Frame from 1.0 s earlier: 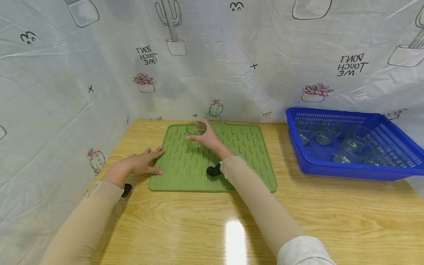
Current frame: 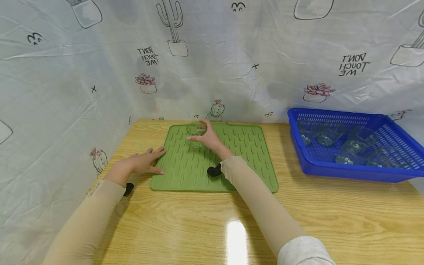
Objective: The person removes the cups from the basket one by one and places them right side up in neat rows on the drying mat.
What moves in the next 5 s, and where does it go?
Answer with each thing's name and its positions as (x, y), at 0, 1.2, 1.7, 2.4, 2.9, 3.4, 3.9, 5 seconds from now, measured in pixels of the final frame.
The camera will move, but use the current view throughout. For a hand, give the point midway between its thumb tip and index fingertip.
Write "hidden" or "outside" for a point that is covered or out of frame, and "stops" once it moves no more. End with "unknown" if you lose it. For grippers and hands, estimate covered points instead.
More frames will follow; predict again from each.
right hand: (191, 128) (193, 130) (189, 131) (191, 130) (190, 129) (195, 130) (203, 132) (240, 144)

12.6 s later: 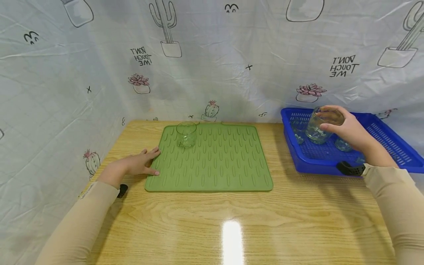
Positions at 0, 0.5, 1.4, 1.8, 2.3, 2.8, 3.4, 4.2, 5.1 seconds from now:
clear glass cup: (322, 125) (310, 119) (277, 115) (259, 117) (244, 120) (232, 123) (223, 130) (215, 136) (213, 136)
right hand: (320, 116) (307, 111) (272, 108) (255, 110) (238, 115) (227, 118) (217, 125) (209, 129) (208, 130)

